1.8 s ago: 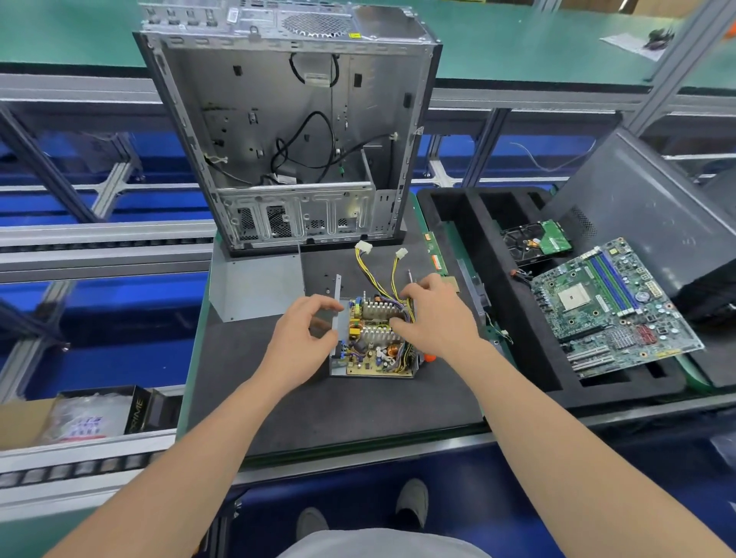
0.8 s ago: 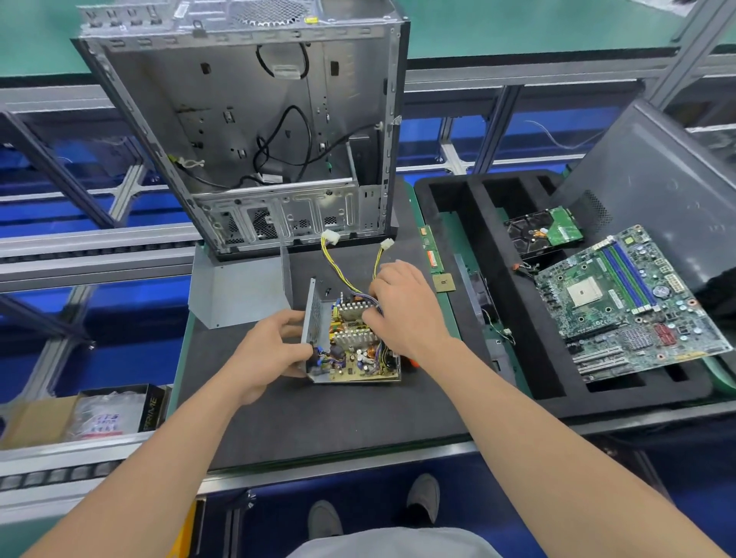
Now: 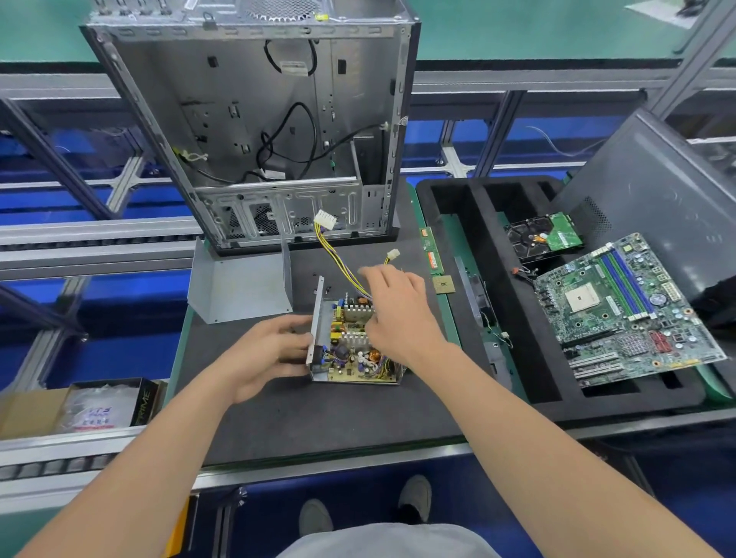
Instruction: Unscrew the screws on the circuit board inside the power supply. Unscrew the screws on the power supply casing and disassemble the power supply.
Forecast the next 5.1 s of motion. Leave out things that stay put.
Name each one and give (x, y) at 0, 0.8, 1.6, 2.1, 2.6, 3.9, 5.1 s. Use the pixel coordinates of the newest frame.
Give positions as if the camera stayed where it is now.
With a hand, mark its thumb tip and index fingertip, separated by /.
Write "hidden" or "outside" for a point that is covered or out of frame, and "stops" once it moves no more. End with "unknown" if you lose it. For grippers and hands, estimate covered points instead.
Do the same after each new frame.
open power supply unit: (354, 339) (345, 328) (338, 326) (340, 340) (338, 333) (363, 317) (366, 318)
orange-handled screwdriver: hidden hidden hidden (410, 336) (429, 287) (368, 215) (365, 232)
left hand: (313, 342)/(322, 324) (315, 359)/(313, 340) (322, 333)/(325, 324) (319, 352)/(301, 318) (318, 330)/(307, 315) (342, 318)/(344, 299) (334, 330)/(347, 313)
right hand: (380, 319)/(361, 284) (318, 356)/(325, 336) (328, 354)/(319, 331) (407, 311)/(414, 303) (434, 297)/(429, 299) (371, 195)/(390, 202) (354, 215)/(378, 218)

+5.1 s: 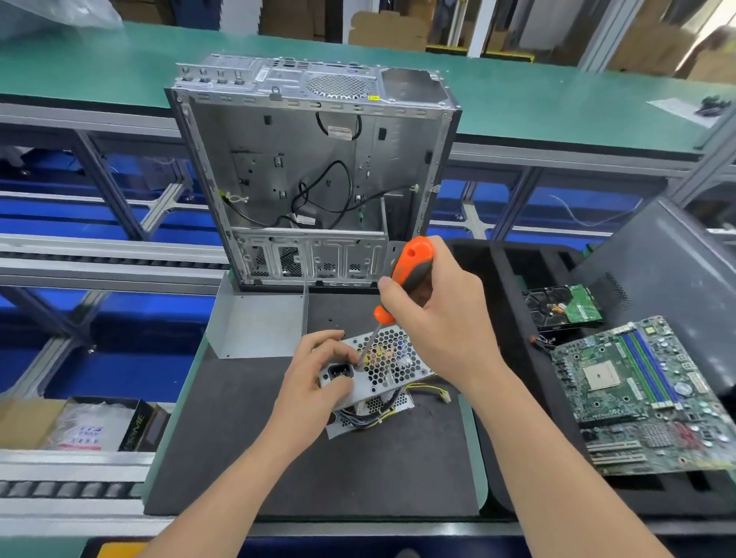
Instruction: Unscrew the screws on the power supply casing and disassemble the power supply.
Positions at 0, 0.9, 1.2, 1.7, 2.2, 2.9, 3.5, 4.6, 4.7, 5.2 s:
orange-handled screwdriver: (394, 299) (387, 300) (376, 303) (358, 311) (358, 313) (360, 310) (359, 306) (365, 310) stops
left hand: (346, 384)/(361, 368) (346, 384)/(362, 365) (346, 384)/(361, 367) (346, 385)/(349, 348) (357, 370)/(359, 364) (355, 373)/(315, 356) (354, 379)/(331, 347) stops
right hand: (383, 277)/(405, 283) (374, 281)/(397, 284) (363, 297)/(379, 277) (320, 270)/(375, 277) (322, 281)/(371, 284) (335, 281)/(345, 281) (357, 299)/(341, 274) (366, 303)/(352, 272) (344, 283)/(366, 270) (346, 282)/(356, 271)

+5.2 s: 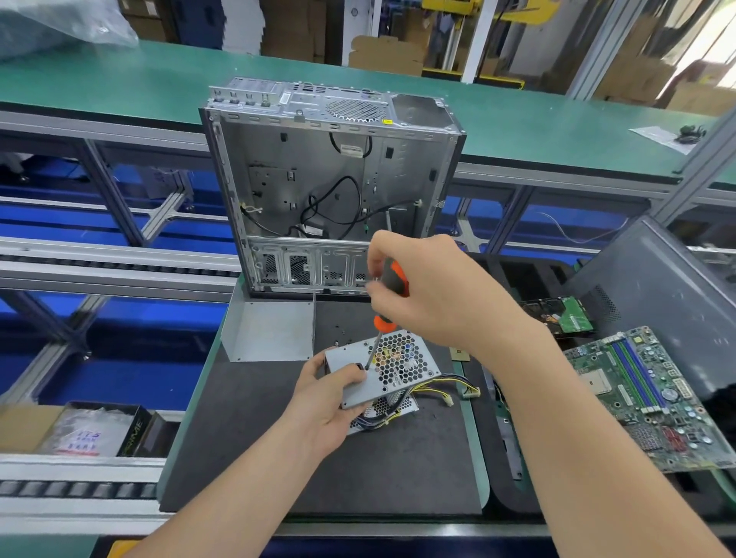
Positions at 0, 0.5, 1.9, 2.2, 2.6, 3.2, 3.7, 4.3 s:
orange-handled screwdriver: (388, 313) (390, 311) (391, 309) (392, 308) (393, 309) (394, 307) (396, 303) (399, 299)
left hand: (369, 376)/(346, 349) (367, 371)/(342, 349) (366, 369)/(340, 350) (366, 369)/(342, 349) (365, 367)/(340, 349) (360, 368)/(354, 342) (363, 372)/(369, 363) (365, 359)/(371, 356)
right hand: (368, 284)/(378, 275) (370, 287)/(385, 272) (370, 271)/(390, 261) (368, 268)/(396, 256) (376, 277)/(392, 253) (385, 284)/(396, 249) (376, 270)/(397, 249) (392, 270)/(403, 245)

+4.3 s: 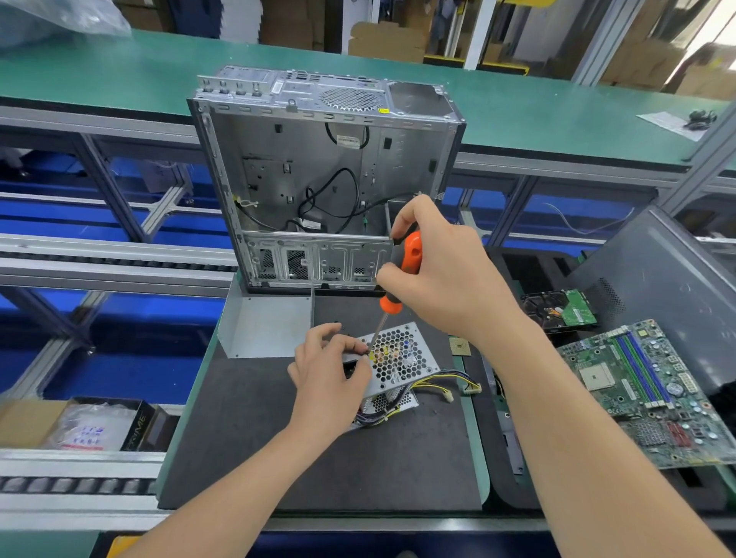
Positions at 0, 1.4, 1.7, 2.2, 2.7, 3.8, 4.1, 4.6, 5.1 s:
orange-handled screwdriver: (394, 296) (393, 270) (377, 283) (358, 313) (362, 313) (341, 320) (340, 320) (339, 321) (340, 314)
left hand: (363, 356)/(369, 353) (340, 315)/(343, 319) (323, 321)/(335, 319) (329, 384)/(321, 354) (332, 380)/(320, 355) (333, 381)/(321, 366) stops
right hand: (388, 266)/(399, 240) (396, 247)/(409, 233) (380, 255)/(393, 240) (352, 278)/(364, 260) (355, 282)/(367, 263) (348, 314)/(320, 289) (333, 309)/(314, 283) (315, 296)/(327, 272) (311, 283)/(338, 284)

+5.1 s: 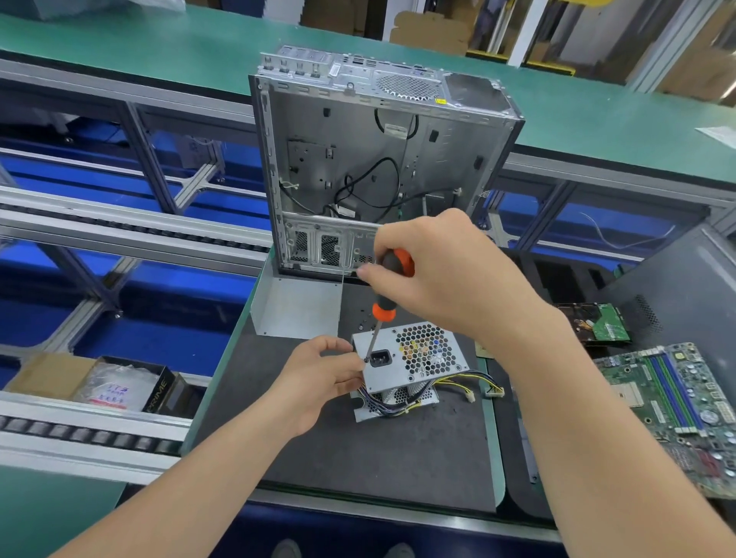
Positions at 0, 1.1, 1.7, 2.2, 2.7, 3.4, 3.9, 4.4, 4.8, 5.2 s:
orange-handled screwdriver: (386, 301) (386, 304) (391, 302) (387, 299) (390, 300) (389, 297) (399, 296) (401, 297) (401, 291) (414, 272)
left hand: (365, 367)/(354, 352) (364, 367)/(355, 353) (365, 366)/(355, 354) (364, 366)/(354, 353) (366, 366)/(356, 356) (366, 366)/(356, 357) (358, 365)/(363, 353) (372, 362)/(373, 356) (366, 352)/(366, 353) (349, 315)/(344, 323)
right hand: (361, 267)/(387, 271) (373, 279)/(373, 270) (370, 267)/(385, 269) (377, 283)/(380, 267) (389, 281)/(377, 266) (391, 286)/(377, 258) (386, 254)/(396, 256) (400, 271)/(396, 262) (399, 269)/(398, 255) (420, 250)/(422, 238)

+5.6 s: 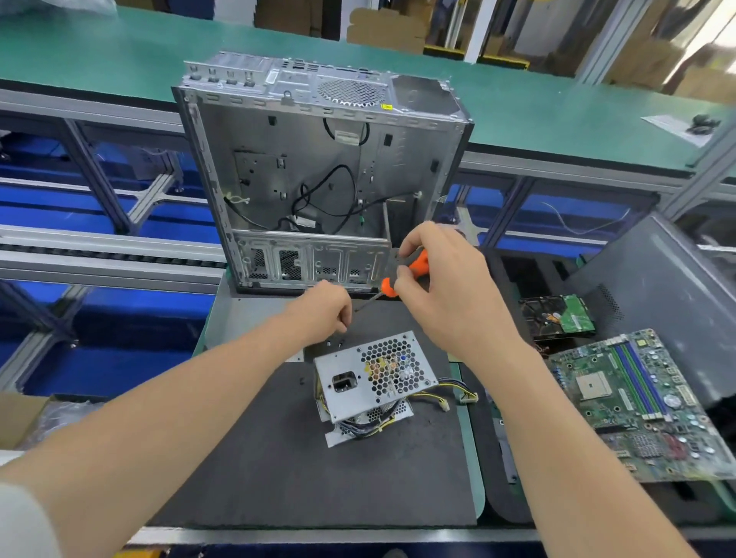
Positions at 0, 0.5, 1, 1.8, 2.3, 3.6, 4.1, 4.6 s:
open power supply unit: (374, 385) (374, 385) (381, 384) (378, 424) (369, 431) (363, 445) (360, 458) (362, 461)
orange-handled screwdriver: (397, 282) (409, 289) (400, 291) (408, 319) (384, 351) (372, 377) (373, 385) (377, 386)
left hand: (341, 328)/(343, 325) (325, 343)/(338, 337) (393, 411)/(376, 343) (367, 388)/(358, 392) (341, 381)/(322, 401) (343, 378)/(333, 382) (335, 425)/(337, 393) (343, 474)/(341, 433)
right hand: (405, 268)/(405, 259) (413, 284)/(417, 274) (402, 289)/(421, 288) (415, 330)/(420, 312) (373, 400)/(370, 375) (368, 456)/(380, 401) (365, 467)/(381, 410) (363, 473)/(374, 409)

